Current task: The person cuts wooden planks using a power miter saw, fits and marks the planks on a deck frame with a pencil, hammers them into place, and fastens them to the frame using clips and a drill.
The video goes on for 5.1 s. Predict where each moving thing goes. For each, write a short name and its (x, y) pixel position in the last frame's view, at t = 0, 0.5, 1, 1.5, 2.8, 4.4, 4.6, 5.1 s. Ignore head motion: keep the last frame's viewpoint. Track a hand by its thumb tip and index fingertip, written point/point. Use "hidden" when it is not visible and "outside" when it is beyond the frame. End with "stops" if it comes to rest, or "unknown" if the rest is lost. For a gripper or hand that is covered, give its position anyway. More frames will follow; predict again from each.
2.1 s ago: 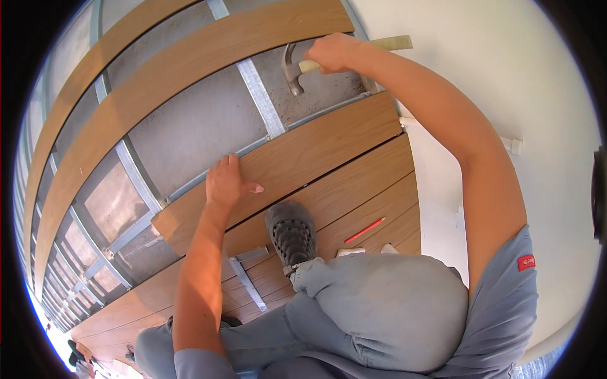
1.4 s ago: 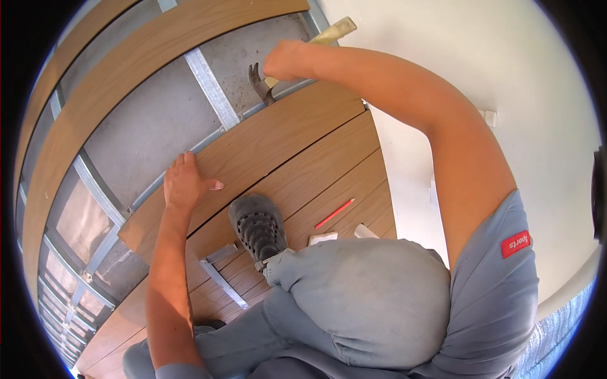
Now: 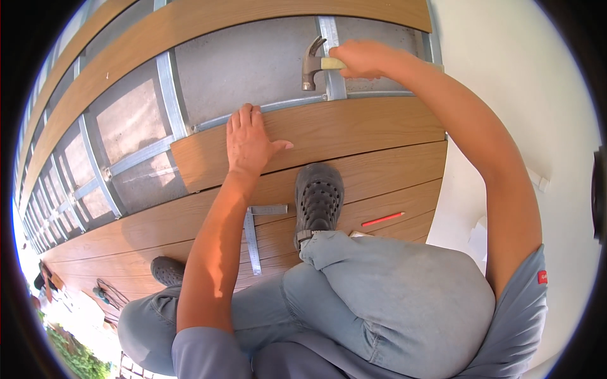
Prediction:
claw hammer with pale handle: (358, 64) (325, 33) (342, 66) (331, 55) (404, 181) (419, 208) stops
red carpenter pencil: (383, 219) (383, 219) (383, 219) (383, 219) (383, 219) (435, 147) (431, 142) (432, 142)
short brown deck plank: (308, 132) (302, 134) (305, 136) (302, 136) (325, 123) (344, 119) stops
left hand: (285, 141)/(254, 106) (277, 143)/(245, 116) (275, 145)/(243, 119) (275, 146)/(244, 120) (257, 146)/(233, 116) (314, 103)/(302, 102) stops
right hand: (352, 70)/(345, 62) (329, 50)/(316, 47) (328, 62)/(318, 61) (328, 61)/(319, 59) (395, 164)/(401, 166) (435, 131)/(435, 133) stops

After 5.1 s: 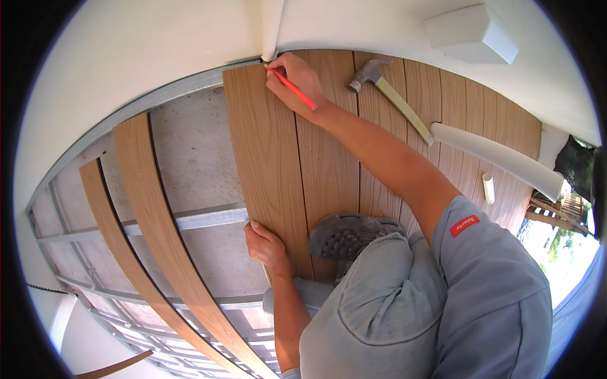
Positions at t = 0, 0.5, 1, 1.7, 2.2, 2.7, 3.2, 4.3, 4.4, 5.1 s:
red carpenter pencil: (291, 87) (293, 87) (300, 89) (300, 89) (302, 88) (297, 89) (297, 89) (303, 90) (303, 90) (293, 87)
right hand: (270, 75)/(277, 67) (271, 75)/(277, 70) (279, 72)/(285, 66) (281, 73)/(288, 65) (282, 73)/(288, 66) (276, 76)/(281, 70) (275, 78)/(280, 72) (281, 75)/(286, 71) (281, 74)/(286, 71) (273, 75)/(279, 69)

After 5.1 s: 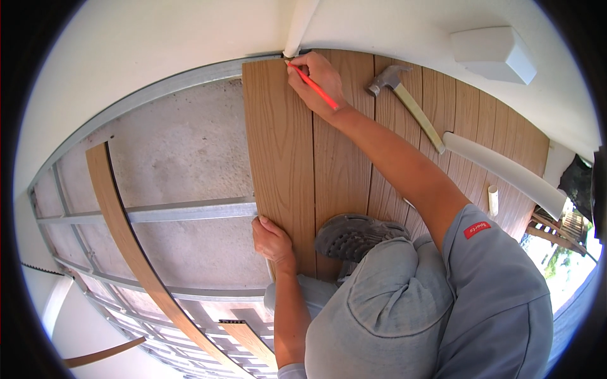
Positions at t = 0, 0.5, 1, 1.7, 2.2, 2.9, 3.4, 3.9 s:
red carpenter pencil: (312, 85) (315, 87) (322, 87) (323, 94) (319, 140) (319, 141) (318, 143) (317, 147)
short brown deck plank: (282, 171) (281, 172) (284, 171) (287, 169) (285, 176) (283, 177) (283, 177) (234, 208)
right hand: (291, 71)/(298, 66) (292, 72)/(298, 69) (298, 71)/(304, 68) (297, 81)/(302, 78) (296, 123)/(295, 112) (297, 125)/(293, 114) (296, 125)/(291, 114) (294, 132)/(287, 122)

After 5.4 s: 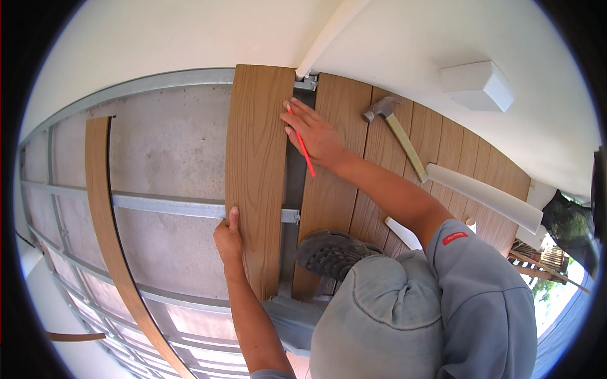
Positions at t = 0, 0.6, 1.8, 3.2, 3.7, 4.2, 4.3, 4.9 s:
red carpenter pencil: (302, 145) (299, 141) outside outside (348, 335) (265, 303) (259, 304) (242, 306)
short brown deck plank: (256, 177) (253, 181) outside outside outside (344, 368) (345, 367) (344, 361)
long brown deck plank: hidden hidden (270, 361) (270, 361) (270, 361) (269, 377) stops
left hand: (236, 207)/(234, 224) (232, 209)/(235, 227) outside outside outside/(381, 371) (373, 350)/(383, 342) (371, 348)/(381, 341) (366, 344)/(378, 339)
right hand: (290, 130)/(287, 116) (287, 127)/(281, 115) outside outside (339, 335)/(336, 331) (275, 311)/(259, 298) (260, 310)/(251, 298) (241, 311)/(241, 305)

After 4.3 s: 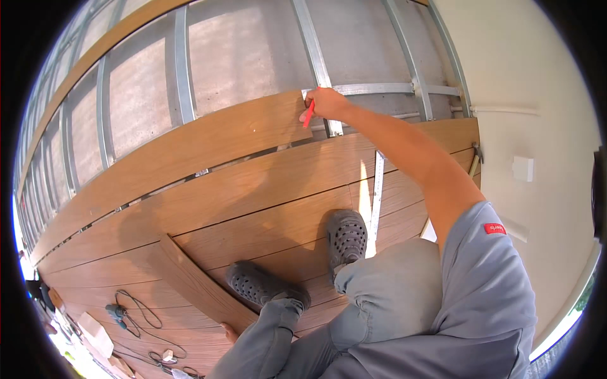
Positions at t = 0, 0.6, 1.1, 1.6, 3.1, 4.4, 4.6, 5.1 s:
red carpenter pencil: (309, 112) (301, 91) (309, 90) (325, 133) (334, 134) (337, 130) (334, 130) (330, 125)
short brown deck plank: (209, 295) (213, 291) (185, 240) stops
long brown deck plank: (147, 165) (148, 166) (154, 161) (154, 161) (193, 134) (182, 147) (182, 147) (166, 153)
left hand: (224, 319)/(235, 326) (221, 311)/(231, 322) (217, 308)/(221, 325) (202, 164)/(199, 159) (313, 110)/(294, 90) (290, 112)/(289, 92) (297, 114)/(299, 93) (300, 109)/(296, 88)
right hand: (303, 113)/(315, 102) (296, 90)/(298, 91) (313, 87)/(307, 85) (324, 132)/(325, 122) (329, 130)/(329, 120) (334, 121)/(335, 114) (332, 121)/(333, 114) (326, 114)/(326, 110)

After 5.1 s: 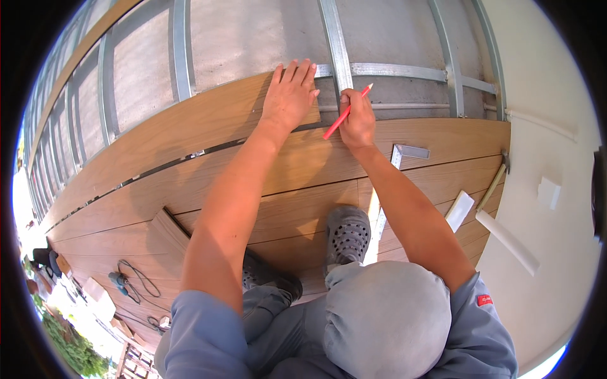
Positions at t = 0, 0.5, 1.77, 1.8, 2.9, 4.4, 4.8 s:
red carpenter pencil: (347, 112) (364, 112) (344, 115) (347, 115) (352, 116) (354, 117) (366, 114)
long brown deck plank: (161, 135) (98, 182) (136, 141) (141, 137) (156, 127) (160, 125) (125, 143)
left hand: (315, 90)/(313, 65) (339, 110)/(330, 77) (320, 104)/(319, 73) (320, 107)/(319, 77) (311, 114)/(319, 96) (299, 107)/(316, 84) (309, 130)/(308, 130)
right hand: (344, 99)/(344, 94) (359, 99)/(358, 94) (348, 103)/(350, 97) (347, 103)/(349, 98) (349, 104)/(352, 101) (351, 106)/(353, 102) (359, 102)/(361, 98)

